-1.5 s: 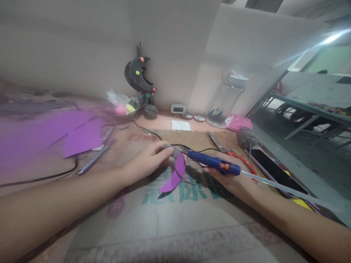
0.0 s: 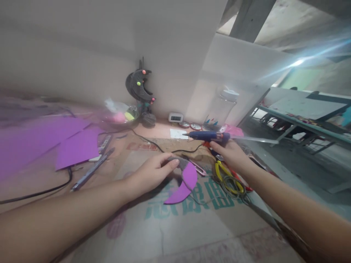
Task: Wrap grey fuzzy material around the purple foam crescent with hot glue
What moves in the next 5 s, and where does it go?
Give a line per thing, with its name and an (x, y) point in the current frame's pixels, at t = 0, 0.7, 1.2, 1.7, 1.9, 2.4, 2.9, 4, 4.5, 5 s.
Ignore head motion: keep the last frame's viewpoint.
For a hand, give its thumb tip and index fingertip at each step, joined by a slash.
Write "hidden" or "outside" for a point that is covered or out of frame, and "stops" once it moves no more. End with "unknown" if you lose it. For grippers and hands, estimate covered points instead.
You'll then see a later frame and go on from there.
purple foam crescent partly wrapped in grey yarn: (189, 178) (188, 177) (186, 174) (186, 179) (187, 184) (187, 191) (187, 192) (193, 189) stops
blue hot glue gun: (210, 137) (187, 127) stops
grey yarn strand: (195, 197) (195, 197) (194, 185) (192, 171) (192, 170) (191, 173) (190, 173) (192, 172) stops
left hand: (180, 161)/(178, 169) (179, 159)/(177, 168) (177, 157)/(174, 167) (177, 161)/(174, 170) (180, 165)/(175, 175) (182, 171)/(175, 182) stops
right hand: (208, 141)/(204, 139) (189, 131)/(189, 131) (194, 179)/(201, 178) (198, 169)/(195, 168) (196, 169)/(194, 170) (194, 171)/(192, 172) (193, 171)/(192, 172) (194, 175)/(193, 181) (194, 178)/(193, 184) (194, 172)/(192, 176)

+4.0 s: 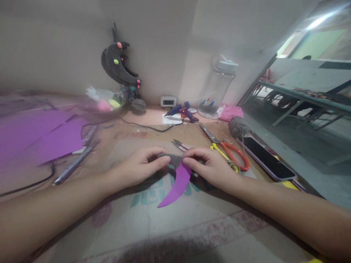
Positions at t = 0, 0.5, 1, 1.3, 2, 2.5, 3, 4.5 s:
purple foam crescent partly wrapped in grey yarn: (182, 174) (182, 177) (184, 175) (182, 176) (183, 175) (183, 173) (183, 173) (180, 165)
grey yarn strand: (183, 157) (182, 159) (184, 156) (179, 161) (181, 158) (184, 157) (184, 155) (199, 160)
left hand: (172, 158)/(166, 168) (172, 160)/(164, 170) (171, 159)/(165, 170) (172, 160)/(164, 170) (171, 159)/(164, 169) (172, 158)/(165, 169) (172, 158)/(166, 169) (169, 152)/(170, 159)
right hand: (183, 160)/(183, 165) (182, 162)/(183, 169) (183, 157)/(182, 161) (177, 166)/(178, 167) (181, 156)/(182, 164) (186, 158)/(177, 150) (184, 156)/(180, 153) (202, 149)/(201, 144)

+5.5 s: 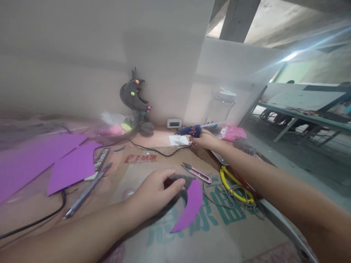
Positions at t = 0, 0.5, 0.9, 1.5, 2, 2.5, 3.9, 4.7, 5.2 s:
purple foam crescent partly wrapped in grey yarn: (194, 195) (192, 188) (191, 188) (189, 184) (189, 183) (189, 184) (191, 187) (192, 195) (192, 193)
blue hot glue gun: (191, 131) (231, 169) (225, 176) (226, 178) (225, 180) (224, 180) (225, 161) (187, 131) (190, 132)
left hand: (183, 180)/(181, 189) (181, 175)/(181, 182) (181, 174)/(180, 181) (179, 172)/(178, 177) (178, 171)/(176, 178) (178, 172)/(176, 178) (180, 174)/(181, 180) (181, 178)/(182, 186) (182, 178)/(181, 186)
right hand: (190, 138)/(190, 137) (215, 171)/(214, 171) (214, 180)/(213, 178) (213, 182)/(214, 180) (212, 183)/(215, 183) (211, 181)/(219, 185) (216, 165)/(214, 170) (188, 133)/(189, 135) (203, 140)/(201, 136)

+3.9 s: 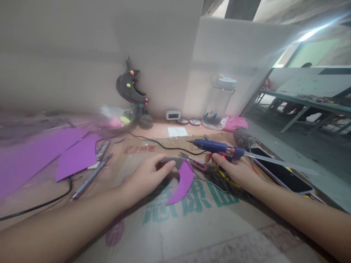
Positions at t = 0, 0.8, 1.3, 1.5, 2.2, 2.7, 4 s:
purple foam crescent partly wrapped in grey yarn: (186, 175) (186, 182) (186, 179) (184, 172) (186, 185) (185, 180) (188, 190)
blue hot glue gun: (219, 149) (186, 123) stops
grey yarn strand: (202, 180) (202, 180) (202, 180) (192, 166) (192, 169) (192, 171) (188, 171)
left hand: (175, 162)/(176, 168) (176, 166)/(177, 173) (176, 166)/(177, 174) (175, 161)/(176, 168) (178, 168)/(175, 177) (177, 165)/(177, 172) (180, 175)/(175, 183)
right hand: (211, 154)/(210, 159) (186, 125)/(188, 126) (200, 131)/(199, 127) (191, 163)/(187, 151) (191, 165)/(190, 165) (189, 171)/(185, 155) (188, 168)/(188, 172)

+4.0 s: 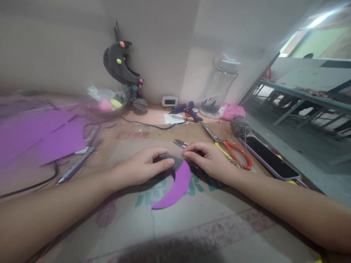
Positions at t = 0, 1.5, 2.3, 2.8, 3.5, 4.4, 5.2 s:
purple foam crescent partly wrapped in grey yarn: (182, 175) (182, 165) (183, 161) (181, 150) (183, 142) (184, 141) (185, 140)
grey yarn strand: (183, 156) (181, 149) (189, 147) (189, 154) (179, 154) (175, 163) (175, 163)
left hand: (174, 161)/(170, 168) (173, 151)/(171, 160) (172, 150)/(171, 157) (167, 140)/(166, 141) (167, 140)/(161, 153) (171, 144)/(168, 155) (170, 149)/(169, 157)
right hand: (184, 154)/(183, 158) (186, 153)/(178, 151) (189, 144)/(194, 145) (188, 155)/(181, 155) (189, 157)/(181, 153) (189, 141)/(193, 152) (190, 140)/(194, 150)

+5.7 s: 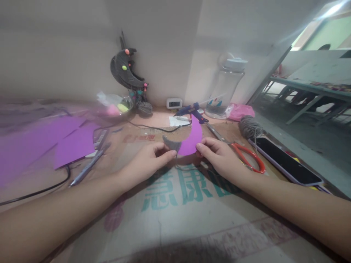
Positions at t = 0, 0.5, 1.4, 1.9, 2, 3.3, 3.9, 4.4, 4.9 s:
purple foam crescent partly wrapped in grey yarn: (190, 145) (190, 143) (184, 141) (186, 150) stops
pink thread snips: hidden hidden (197, 150) (191, 164) (190, 162) (184, 164) stops
left hand: (177, 152)/(174, 161) (173, 147)/(174, 155) (168, 140)/(165, 154) (174, 147)/(168, 159) (176, 149)/(170, 160) (176, 151)/(171, 164) (176, 151)/(171, 163) (177, 152)/(172, 165) (177, 152)/(174, 165)
right hand: (195, 144)/(201, 155) (194, 143)/(200, 155) (207, 152)/(196, 149) (194, 170)/(189, 160) (193, 167)/(188, 159) (192, 168)/(185, 160) stops

